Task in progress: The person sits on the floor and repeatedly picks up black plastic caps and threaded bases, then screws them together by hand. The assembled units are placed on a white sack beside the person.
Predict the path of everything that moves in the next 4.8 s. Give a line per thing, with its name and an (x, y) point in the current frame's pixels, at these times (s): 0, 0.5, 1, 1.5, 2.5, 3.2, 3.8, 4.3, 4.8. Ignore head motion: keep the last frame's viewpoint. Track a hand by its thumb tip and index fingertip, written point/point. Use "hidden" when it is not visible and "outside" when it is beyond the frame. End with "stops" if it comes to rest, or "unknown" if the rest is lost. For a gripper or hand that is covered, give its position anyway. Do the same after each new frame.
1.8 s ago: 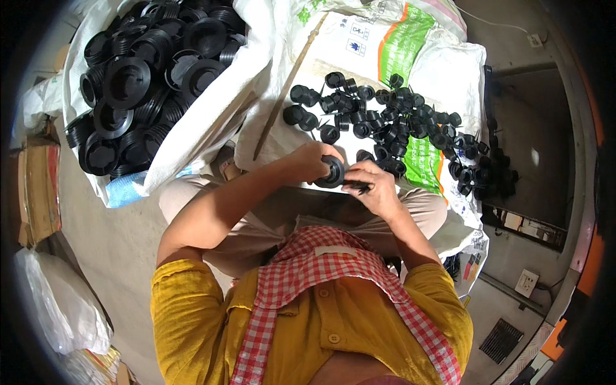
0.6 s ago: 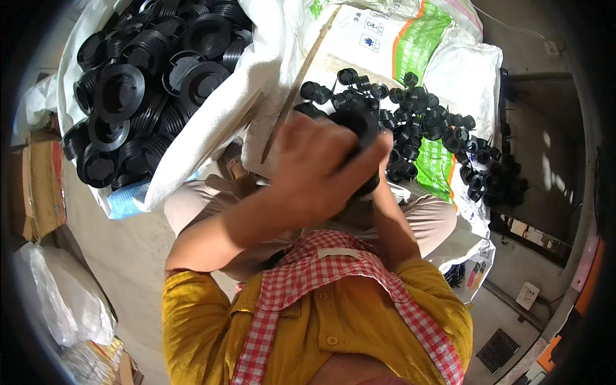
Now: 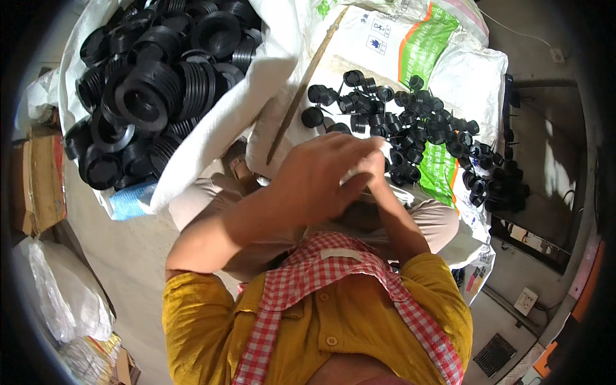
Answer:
bunch of thin black plastic sprues: hidden (391, 191) (417, 182) (401, 181) (375, 180) (393, 180) (399, 175) (403, 172) (374, 134)
black threaded plastic cap: hidden (359, 173) (368, 185) (357, 141) hidden hidden hidden hidden hidden
black threaded plastic cap: hidden hidden hidden hidden (379, 146) (358, 173) hidden hidden hidden
black threaded plastic cap: hidden hidden hidden hidden hidden hidden (373, 192) (363, 180) (68, 108)
left hand: (359, 169)/(367, 130) (359, 182)/(363, 173) (366, 190)/(381, 169) (356, 175)/(377, 159) (382, 165)/(377, 122) (371, 161)/(376, 172) (363, 196)/(368, 189) (366, 185)/(374, 171) unknown
right hand: (352, 144)/(355, 143) (368, 194)/(375, 183) (414, 192)/(401, 196) (362, 126)/(365, 122) (372, 155)/(375, 146) (374, 189)/(378, 173) (377, 206)/(373, 199) (379, 163)/(380, 162) (362, 134)/(374, 135)

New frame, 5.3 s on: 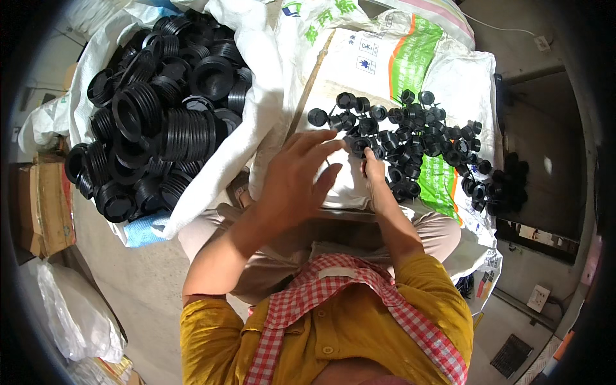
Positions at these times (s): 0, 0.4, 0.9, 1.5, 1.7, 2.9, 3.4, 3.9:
bunch of thin black plastic sprues: (369, 157) (369, 199) (364, 215) (399, 243) (408, 214) (364, 145) (389, 191) (379, 212)
black threaded plastic cap: (358, 146) (343, 177) (341, 205) (346, 190) (349, 182) hidden hidden hidden
black threaded plastic cap: hidden hidden hidden (402, 280) (381, 239) hidden hidden hidden
black threaded plastic cap: hidden hidden hidden hidden hidden hidden (336, 181) (347, 204)
left hand: (335, 166)/(341, 144) (345, 178)/(345, 170) (338, 204)/(342, 196) (337, 195)/(347, 183) (346, 183)/(356, 168) (333, 182)/(300, 120) (335, 180)/(344, 169) (347, 212)/(349, 208)
right hand: (364, 148)/(362, 160) (353, 197)/(355, 195) (357, 222)/(359, 211) (393, 264)/(387, 264) (395, 219)/(387, 211) (368, 151)/(372, 144) (367, 190)/(378, 170) (364, 211)/(370, 203)

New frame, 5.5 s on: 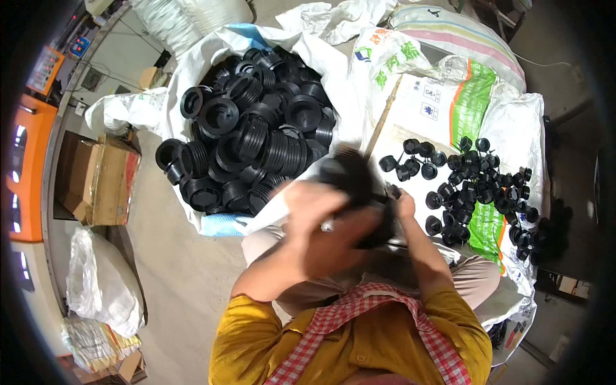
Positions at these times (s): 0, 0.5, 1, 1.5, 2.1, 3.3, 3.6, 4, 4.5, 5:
large white woven sack of black caps: (252, 130) (252, 130) (252, 130) (245, 118) (266, 151) stops
bunch of thin black plastic sprues: (393, 192) (390, 197) (384, 198) (459, 224) hidden hidden hidden hidden hidden hidden
black threaded plastic cap: (348, 178) (258, 71) hidden hidden hidden hidden hidden hidden hidden hidden
black threaded plastic cap: hidden hidden hidden hidden hidden (389, 203) (410, 229) (408, 256) (420, 251) hidden
black threaded plastic cap: hidden hidden hidden hidden hidden (404, 178) (427, 224) (435, 249) (444, 291) hidden
left hand: (365, 235)/(368, 214) (258, 74)/(249, 61) (149, 128)/(145, 126) (125, 146)/(127, 149) (349, 218)/(366, 209) (396, 236)/(400, 226) (418, 209)/(403, 192) (424, 245)/(422, 233) (420, 250)/(425, 240) (421, 224)/(433, 207)
right hand: (391, 197)/(394, 191) (391, 203)/(396, 196) (384, 208)/(386, 203) (452, 223)/(455, 221) (502, 339)/(517, 336) (400, 204)/(406, 193) (418, 225)/(430, 210) (420, 255)/(425, 247) (452, 271)/(446, 280) (428, 199)/(434, 186)

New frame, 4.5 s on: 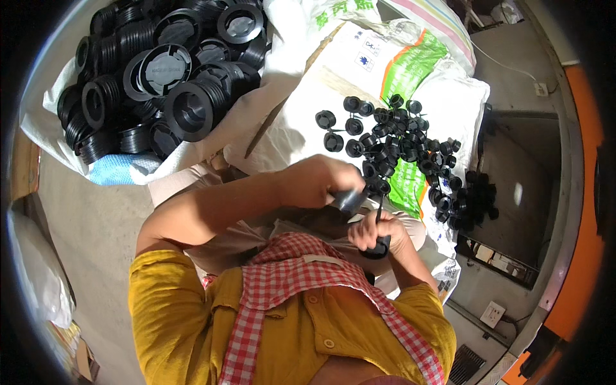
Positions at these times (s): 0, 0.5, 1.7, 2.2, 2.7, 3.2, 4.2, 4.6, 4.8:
bunch of thin black plastic sprues: (379, 210) hidden (363, 199) (398, 189) (366, 146) (359, 128) (362, 200) (379, 203) (388, 205)
black threaded plastic cap: (333, 141) (333, 141) (331, 183) (356, 178) (340, 137) (227, 43) stops
black threaded plastic cap: (325, 119) (325, 119) hidden (371, 201) (364, 154) hidden hidden hidden hidden
black threaded plastic cap: hidden hidden hidden hidden hidden hidden (340, 173) (342, 222) (345, 159)
black threaded plastic cap: hidden hidden hidden hidden hidden hidden (343, 203) (360, 221) (369, 231)
left hand: (346, 199)/(351, 187) (351, 169)/(366, 152) (339, 188)/(341, 182) (357, 177)/(369, 163) (319, 143)/(355, 103) (337, 174)/(349, 125) (337, 183)/(337, 175) (342, 226)/(360, 214) (347, 173)/(363, 155)
right hand: (383, 224)/(376, 233) (351, 145)/(359, 132) (347, 191)/(351, 189) (389, 185)/(376, 188) (364, 146)/(365, 139) (356, 124)/(353, 122) (341, 195)/(349, 192) (364, 257)/(350, 259) (384, 216)/(373, 221)

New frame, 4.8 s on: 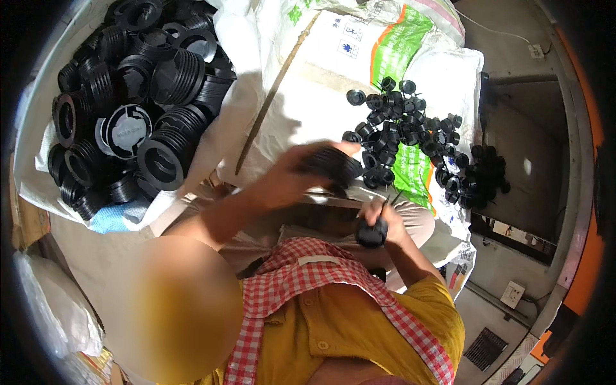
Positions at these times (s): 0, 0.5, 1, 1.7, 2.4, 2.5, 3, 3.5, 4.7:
bunch of thin black plastic sprues: (389, 203) (373, 154) (371, 157) (366, 162) (354, 192) (356, 193) (401, 181) (413, 192) (373, 227)
black threaded plastic cap: (332, 167) (337, 153) hidden hidden hidden hidden hidden hidden hidden
black threaded plastic cap: hidden hidden hidden (313, 132) (327, 176) (329, 180) (328, 157) (313, 153) (338, 199)
black threaded plastic cap: hidden hidden hidden (357, 134) (368, 169) (370, 174) (378, 204) (378, 185) hidden
left hand: (335, 180)/(351, 159) (325, 185)/(351, 158) (334, 142)/(337, 86) (317, 147)/(310, 123) (333, 182)/(330, 174) (333, 187)/(333, 176) (328, 154)/(339, 139) (321, 154)/(325, 138) (331, 219)/(345, 190)
right hand: (385, 216)/(375, 221) (365, 154)/(365, 138) (364, 149)/(366, 150) (356, 152)/(358, 141) (337, 191)/(340, 181) (340, 196)/(342, 185) (376, 188)/(380, 191) (380, 180)/(380, 171) (367, 229)/(360, 213)

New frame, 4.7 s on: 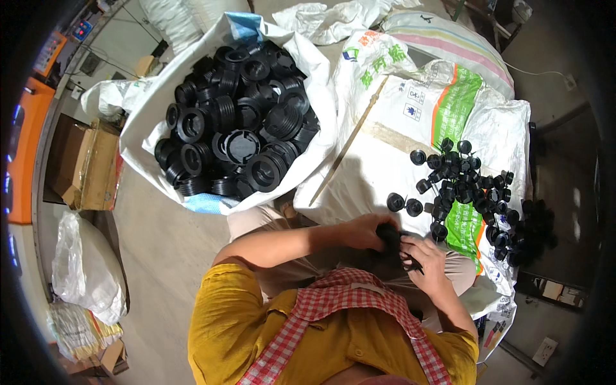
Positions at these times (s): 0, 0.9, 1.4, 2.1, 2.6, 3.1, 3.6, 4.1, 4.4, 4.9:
bunch of thin black plastic sprues: (414, 263) (444, 241) (423, 253) hidden hidden (498, 297) hidden hidden hidden hidden
black threaded plastic cap: hidden (406, 246) (390, 242) (223, 110) hidden hidden hidden hidden hidden hidden
black threaded plastic cap: hidden (420, 269) (395, 270) (413, 259) (387, 269) (201, 90) hidden hidden hidden hidden
black threaded plastic cap: (396, 202) (396, 202) (396, 202) (396, 202) (396, 202) (396, 202) (396, 202) (396, 202) (387, 195) (383, 225)
black threaded plastic cap: (414, 207) (414, 207) (414, 207) (414, 207) (414, 207) (414, 207) (414, 207) (408, 205) (408, 212) (410, 229)
left hand: (380, 252)/(395, 230) (191, 79)/(167, 63) (391, 242)/(404, 235) (223, 138)/(230, 116) (385, 277)/(395, 261) (216, 103)/(206, 63) (363, 227)/(384, 209) (363, 217)/(374, 200) (380, 210)/(385, 179) (386, 230)/(392, 225)
right hand: (409, 265)/(404, 248) (429, 239)/(425, 230) (411, 242)/(413, 236) (430, 239)/(426, 244) (404, 251)/(409, 255) (493, 293)/(493, 291) (490, 306)/(500, 300) (399, 212)/(404, 207) (392, 212)/(395, 209) (391, 239)/(400, 237)

